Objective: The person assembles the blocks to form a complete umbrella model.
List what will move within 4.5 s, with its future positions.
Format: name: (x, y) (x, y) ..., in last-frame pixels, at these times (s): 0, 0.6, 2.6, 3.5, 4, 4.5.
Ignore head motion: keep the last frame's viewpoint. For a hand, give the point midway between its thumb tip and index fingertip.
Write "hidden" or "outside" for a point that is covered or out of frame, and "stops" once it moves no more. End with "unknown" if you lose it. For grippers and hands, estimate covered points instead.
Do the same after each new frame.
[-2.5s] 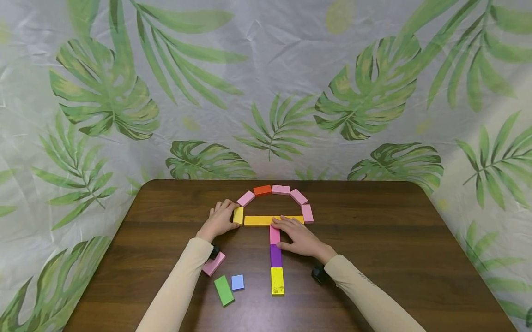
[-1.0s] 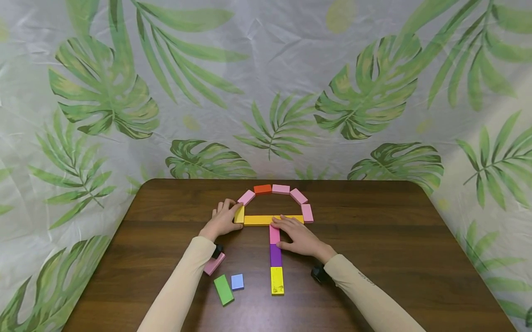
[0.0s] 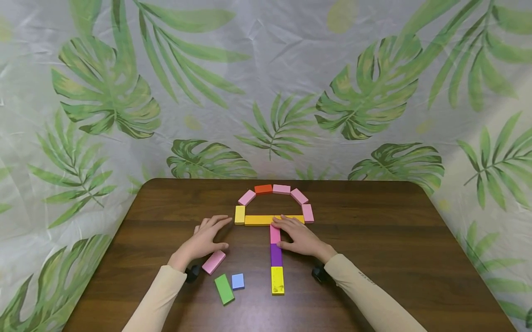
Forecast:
green block: (224, 289) (224, 289) (239, 295) (259, 307) (264, 308) (267, 308)
left hand: (234, 231) (232, 262) (241, 291) (260, 304) (270, 307) (275, 307)

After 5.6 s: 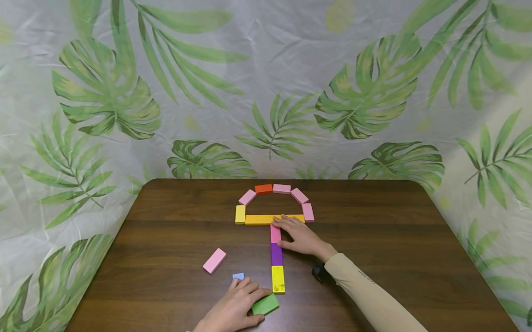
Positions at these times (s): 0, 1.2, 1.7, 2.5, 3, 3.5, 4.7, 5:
light pink block: (214, 260) (214, 260) (215, 262) (216, 265) (219, 275) (234, 300) (241, 306) (241, 307)
left hand: (272, 303) (248, 274) (236, 262) (225, 262) (228, 273) (242, 296) (248, 304) (247, 306)

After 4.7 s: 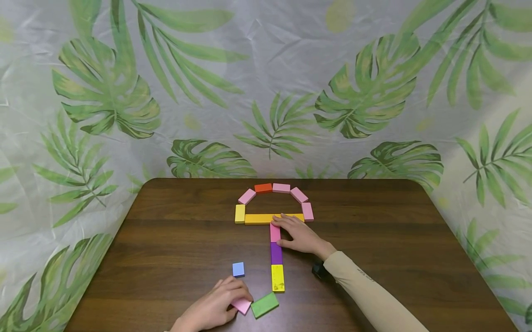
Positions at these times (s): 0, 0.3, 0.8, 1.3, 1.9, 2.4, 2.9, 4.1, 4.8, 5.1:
left hand: (247, 303) (247, 304) (248, 307) (252, 305) (267, 304) (264, 304) (252, 307) (250, 308) (262, 308) (263, 307)

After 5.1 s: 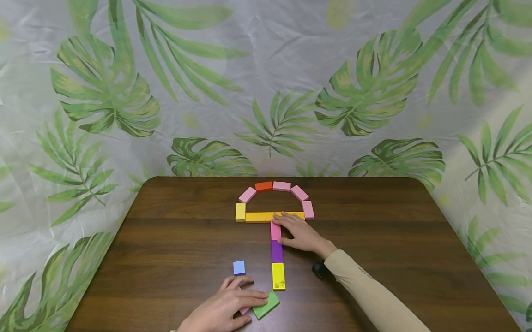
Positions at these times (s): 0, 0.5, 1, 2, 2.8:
small blue square block: (239, 267) (239, 267) (238, 270) (232, 278) (232, 278)
left hand: (264, 305) (245, 270) (243, 271) (241, 285) (240, 280)

